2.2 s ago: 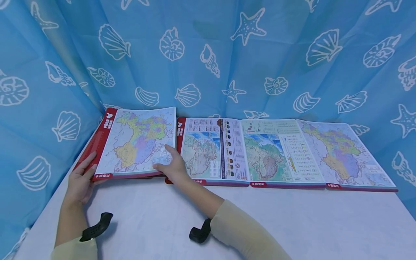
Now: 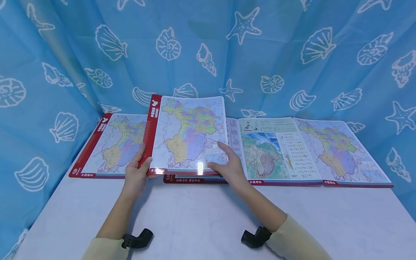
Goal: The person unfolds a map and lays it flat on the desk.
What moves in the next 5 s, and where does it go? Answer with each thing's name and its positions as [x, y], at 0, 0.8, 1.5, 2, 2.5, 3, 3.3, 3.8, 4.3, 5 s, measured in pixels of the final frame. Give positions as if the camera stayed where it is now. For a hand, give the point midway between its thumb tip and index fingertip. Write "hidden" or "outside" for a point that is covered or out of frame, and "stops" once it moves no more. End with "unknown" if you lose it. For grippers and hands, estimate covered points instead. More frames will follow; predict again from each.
folding China map with red border: [187, 134] [208, 139] [214, 138] [221, 134] [231, 130] [242, 131] [250, 131] [259, 130] [268, 128] [280, 133]
left hand: [154, 148] [175, 153] [177, 155] stops
right hand: [216, 151] [236, 154] [245, 148] [255, 142] [272, 135] [299, 127] [315, 124] [345, 123] [365, 124] [387, 140]

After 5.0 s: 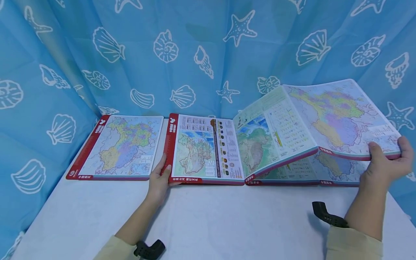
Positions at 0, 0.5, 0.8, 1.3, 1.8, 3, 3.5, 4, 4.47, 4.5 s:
folding China map with red border: [276, 134] [279, 142] [279, 145] [276, 148] [274, 150] hidden [274, 150] stops
left hand: [174, 158] [174, 158] [174, 158] [174, 158] [173, 159] [125, 139] [89, 142] [75, 152] [84, 164] [85, 165]
right hand: [381, 139] [386, 154] [382, 159] [372, 166] [371, 168] unknown

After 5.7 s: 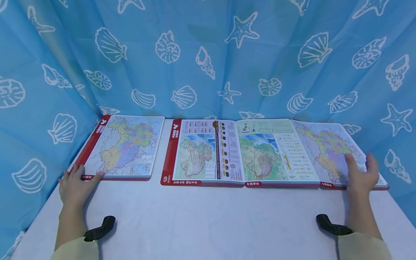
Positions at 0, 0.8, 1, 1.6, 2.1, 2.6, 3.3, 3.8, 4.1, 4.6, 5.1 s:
right hand: [357, 153] [312, 138] [299, 135] [269, 128] [240, 125] [210, 129] [173, 143] [160, 152] [158, 157] [154, 166] [148, 165]

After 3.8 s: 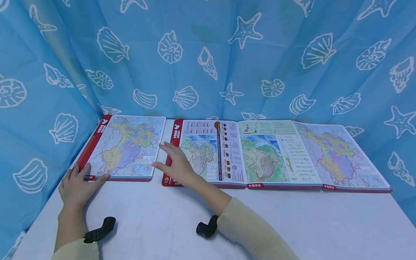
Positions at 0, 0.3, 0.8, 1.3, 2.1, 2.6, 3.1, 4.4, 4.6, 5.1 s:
right hand: [161, 153] [160, 158] [156, 166] [149, 165] [152, 164] [154, 165] [155, 165] [150, 162] [149, 162] [151, 158]

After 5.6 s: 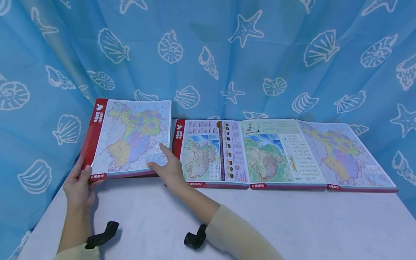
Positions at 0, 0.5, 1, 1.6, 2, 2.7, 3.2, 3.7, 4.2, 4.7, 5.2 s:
folding China map with red border: [128, 138] [138, 138] [153, 134] [180, 134] [194, 134] [211, 143] [212, 146] [216, 141] [222, 137] [237, 134] [249, 134]
left hand: [92, 157] [102, 156] [118, 153] [145, 154] [160, 154] [178, 159] [181, 161] stops
right hand: [160, 151] [169, 153] [185, 148] [212, 150] [227, 150] [242, 157] [244, 157] [249, 151] [260, 145] [282, 138] [308, 133]

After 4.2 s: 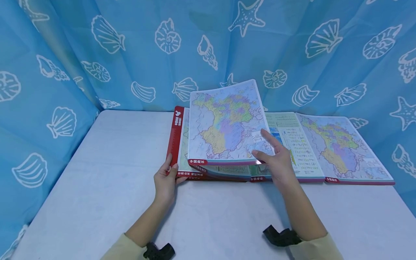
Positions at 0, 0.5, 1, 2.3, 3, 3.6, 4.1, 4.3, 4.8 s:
folding China map with red border: [221, 131] [236, 129] [248, 128] [280, 127] [285, 134] [282, 141] [278, 144] stops
right hand: [259, 139] [282, 132] [308, 127] unknown

